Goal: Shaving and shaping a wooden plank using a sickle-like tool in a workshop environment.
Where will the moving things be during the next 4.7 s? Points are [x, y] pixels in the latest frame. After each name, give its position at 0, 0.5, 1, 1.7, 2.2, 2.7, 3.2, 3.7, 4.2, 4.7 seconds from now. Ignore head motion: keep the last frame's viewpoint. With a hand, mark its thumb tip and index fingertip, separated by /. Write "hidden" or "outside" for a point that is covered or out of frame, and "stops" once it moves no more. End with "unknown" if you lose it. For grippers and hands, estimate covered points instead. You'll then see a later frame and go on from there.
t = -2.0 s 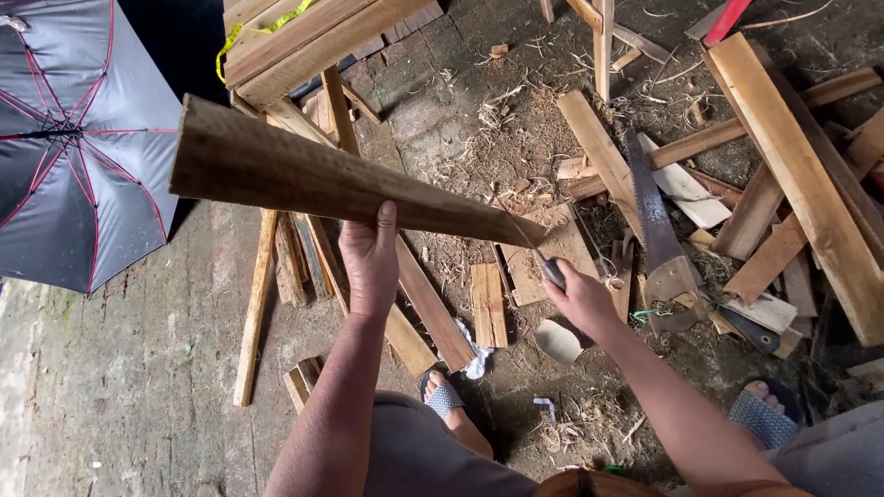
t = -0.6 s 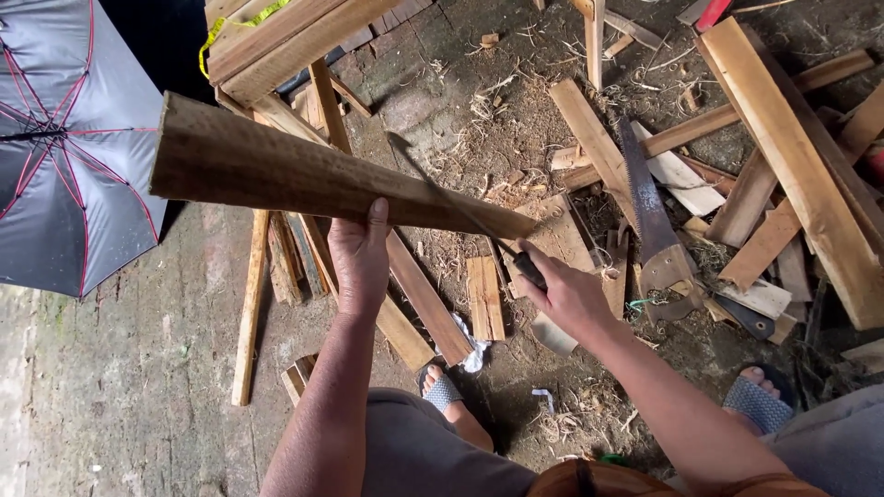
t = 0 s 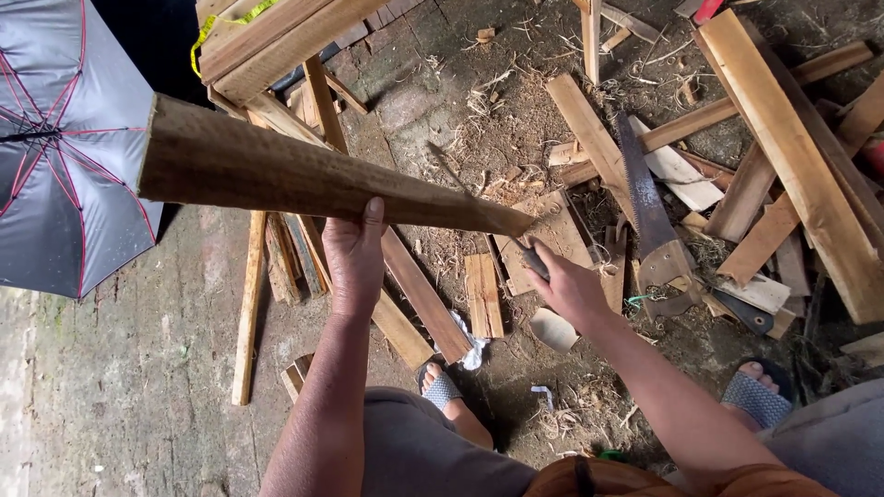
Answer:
long brown wooden plank: [338, 184] [333, 183] [331, 186] [316, 198] [307, 198] [340, 186] [328, 198] [324, 185] stops
long-handled hooked sickle: [529, 257] [527, 257] [520, 260] [533, 259] [515, 255] [501, 274] [527, 268] [533, 263] [547, 257] [529, 258]
left hand: [377, 194]/[372, 178] [373, 194]/[369, 179] [373, 195]/[365, 177] [245, 198]/[258, 164] [235, 213]/[260, 170] [300, 193]/[285, 163] [279, 205]/[287, 175] [287, 191]/[301, 176] [306, 179]/[301, 173] [321, 173]/[279, 135]
right hand: [531, 274]/[534, 244] [528, 277]/[532, 247] [519, 277]/[521, 244] [532, 281]/[534, 250] [519, 283]/[516, 244] [503, 292]/[505, 254] [526, 294]/[530, 259] [530, 287]/[536, 254] [547, 280]/[551, 249] [524, 284]/[528, 248]

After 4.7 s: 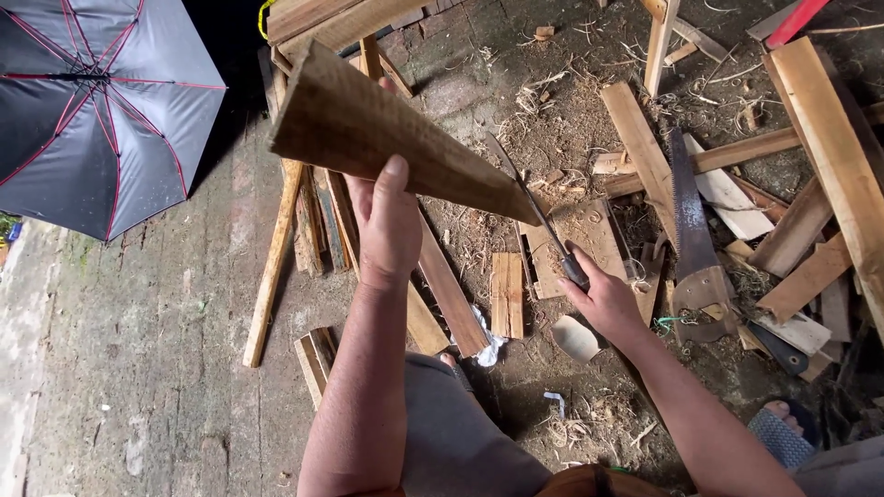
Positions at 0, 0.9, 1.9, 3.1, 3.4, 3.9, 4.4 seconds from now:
long brown wooden plank: [401, 149] [389, 181] [405, 159] [391, 158] [387, 163] [382, 169] [378, 165]
long-handled hooked sickle: [569, 261] [558, 265] [554, 277] [563, 270] [539, 292] [534, 297] [550, 282]
left hand: [404, 141]/[362, 97] [299, 186]/[281, 126] [370, 152]/[310, 138] [333, 154]/[324, 122] [328, 156]/[347, 134] [305, 162]/[329, 134] [301, 158]/[322, 137]
right hand: [560, 287]/[568, 251] [555, 292]/[558, 252] [546, 297]/[554, 250] [558, 299]/[563, 260] [535, 312]/[539, 266] [532, 314]/[533, 270] [549, 302]/[553, 268]

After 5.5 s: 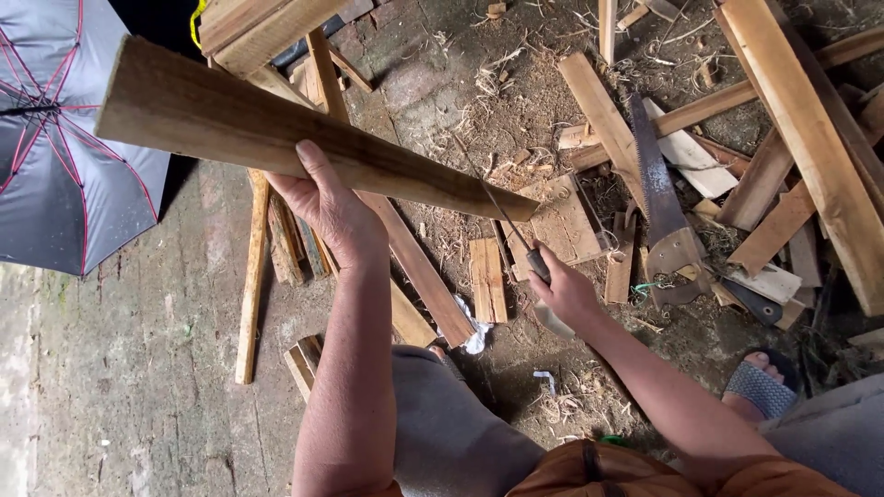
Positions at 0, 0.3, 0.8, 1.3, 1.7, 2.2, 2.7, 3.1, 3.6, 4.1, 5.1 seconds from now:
long brown wooden plank: [318, 150] [312, 153] [316, 154] [319, 151] [316, 155] [319, 150] [321, 148] [318, 146] [310, 159] [306, 170] [308, 161]
long-handled hooked sickle: [533, 258] [511, 262] [531, 255] [555, 255] [536, 257] [535, 252] [524, 253] [537, 253] [545, 273] [492, 283] [501, 276]
left hand: [297, 143]/[277, 129] [285, 142]/[273, 133] [287, 146]/[276, 134] [294, 143]/[271, 132] [287, 144]/[259, 132] [289, 141]/[265, 130] [291, 136]/[276, 126] [287, 159]/[281, 149] [261, 153]/[255, 128] [265, 159]/[257, 129] [278, 154]/[285, 122]
right hand: [531, 279]/[537, 246] [511, 284]/[513, 248] [530, 273]/[531, 243] [553, 277]/[560, 249] [532, 275]/[539, 245] [536, 269]/[537, 240] [528, 271]/[528, 236] [533, 278]/[538, 242] [547, 297]/[548, 264] [492, 308]/[488, 265] [502, 293]/[496, 255]

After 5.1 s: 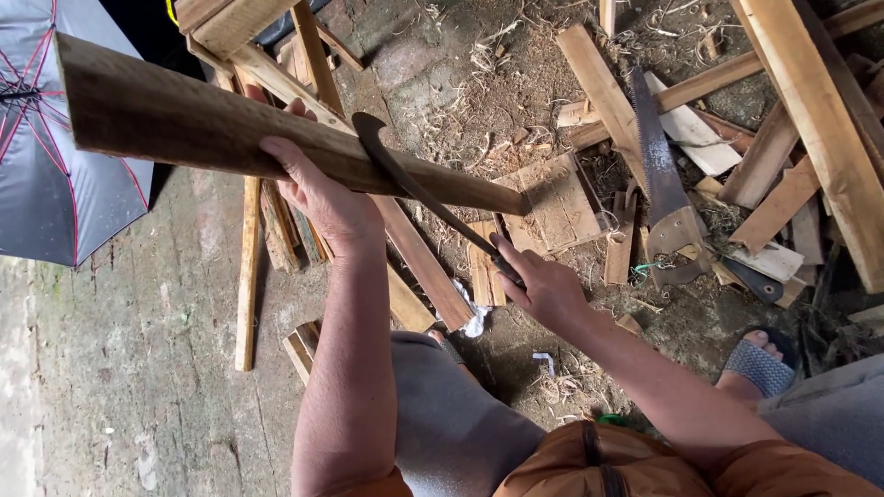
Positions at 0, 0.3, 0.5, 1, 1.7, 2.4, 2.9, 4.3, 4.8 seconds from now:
long brown wooden plank: [293, 145] [291, 134] [315, 109] [661, 224] [595, 215] [444, 187] [260, 198] [328, 187] [329, 182]
long-handled hooked sickle: [499, 261] [521, 244] [531, 237] [546, 250] [567, 263] [573, 241] [607, 239] [554, 253] [521, 251]
left hand: [260, 139]/[266, 104] [330, 117]/[316, 91] [374, 122]/[349, 92] [617, 226]/[692, 194] [592, 215]/[665, 192] [209, 175]/[241, 123] [125, 229]/[119, 161] [220, 190]/[218, 148] [223, 187]/[225, 145]
right hand: [501, 277]/[494, 240] [525, 271]/[524, 234] [525, 264]/[521, 233] [537, 234]/[558, 191] [578, 200]/[567, 231] [573, 217]/[560, 246] [585, 232]/[587, 224] [553, 273]/[557, 241] [524, 268]/[522, 231]

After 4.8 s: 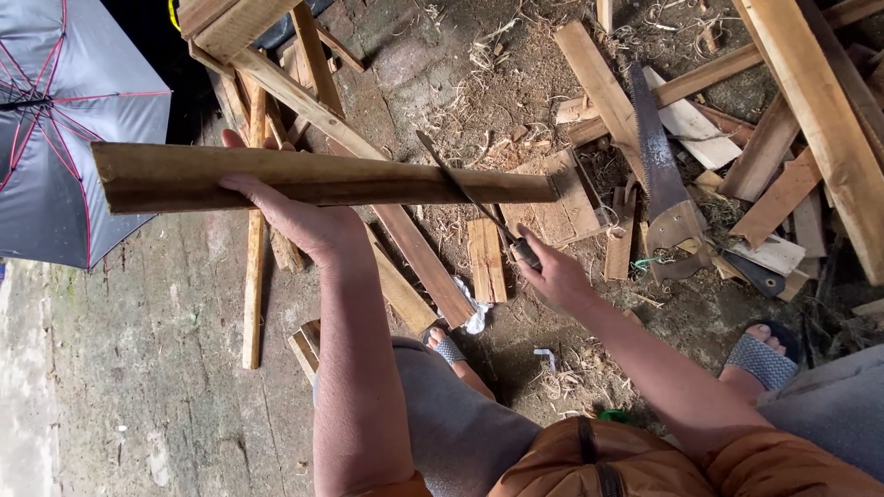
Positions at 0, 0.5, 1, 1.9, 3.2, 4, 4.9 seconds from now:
long brown wooden plank: [325, 179] [318, 177] [316, 176] [311, 170] [318, 173] [313, 181] [304, 185]
long-handled hooked sickle: [519, 247] [505, 258] [504, 258] [516, 252] [511, 261] [519, 256] [577, 249]
left hand: [221, 185]/[224, 146] [234, 174]/[230, 143] [234, 171]/[227, 140] [241, 163]/[234, 133] [220, 164]/[264, 158] [200, 180]/[249, 168] [194, 191]/[241, 176]
right hand: [522, 264]/[520, 227] [501, 273]/[499, 238] [499, 270]/[495, 234] [514, 269]/[517, 235] [509, 290]/[497, 243] [513, 274]/[508, 249] [568, 257]/[570, 251]

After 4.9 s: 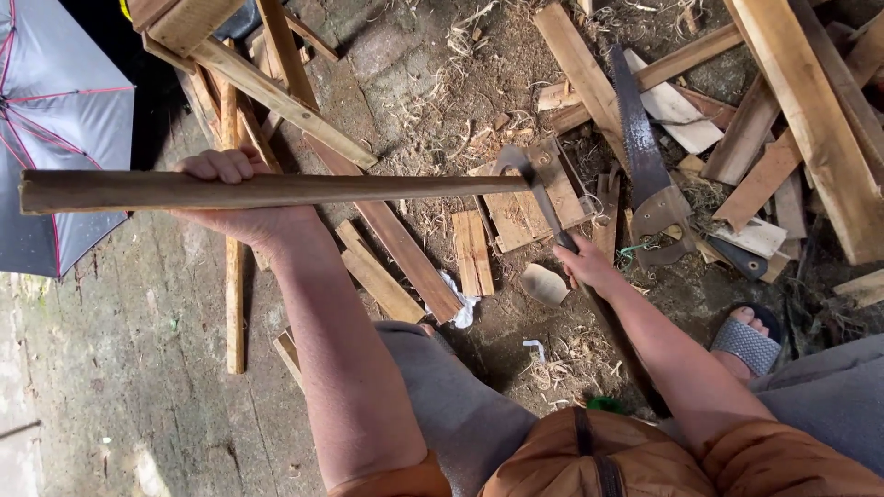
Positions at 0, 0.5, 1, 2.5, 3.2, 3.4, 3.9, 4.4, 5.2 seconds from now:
long brown wooden plank: [276, 189] [287, 185] [283, 171] [283, 175] [287, 173] [288, 173] [286, 169] [280, 170] [331, 148]
long-handled hooked sickle: [565, 242] [530, 244] [542, 241] [572, 237] [508, 248] [534, 231] [513, 246] [505, 251] [559, 244]
left hand: [154, 200]/[206, 181] [159, 198]/[201, 163] [143, 170]/[128, 136] [146, 191]/[134, 144] [162, 197]/[174, 127] [167, 202]/[166, 175] [178, 198]/[168, 188] [175, 199]/[172, 183] [294, 122]/[276, 106]
right hand: [556, 250]/[558, 244] [516, 257]/[519, 239] [532, 251]/[535, 256] [560, 247]/[563, 247] [497, 266]/[482, 253] [515, 235]/[518, 249] [502, 260]/[486, 249] [494, 267]/[481, 259] [549, 257]/[560, 230]

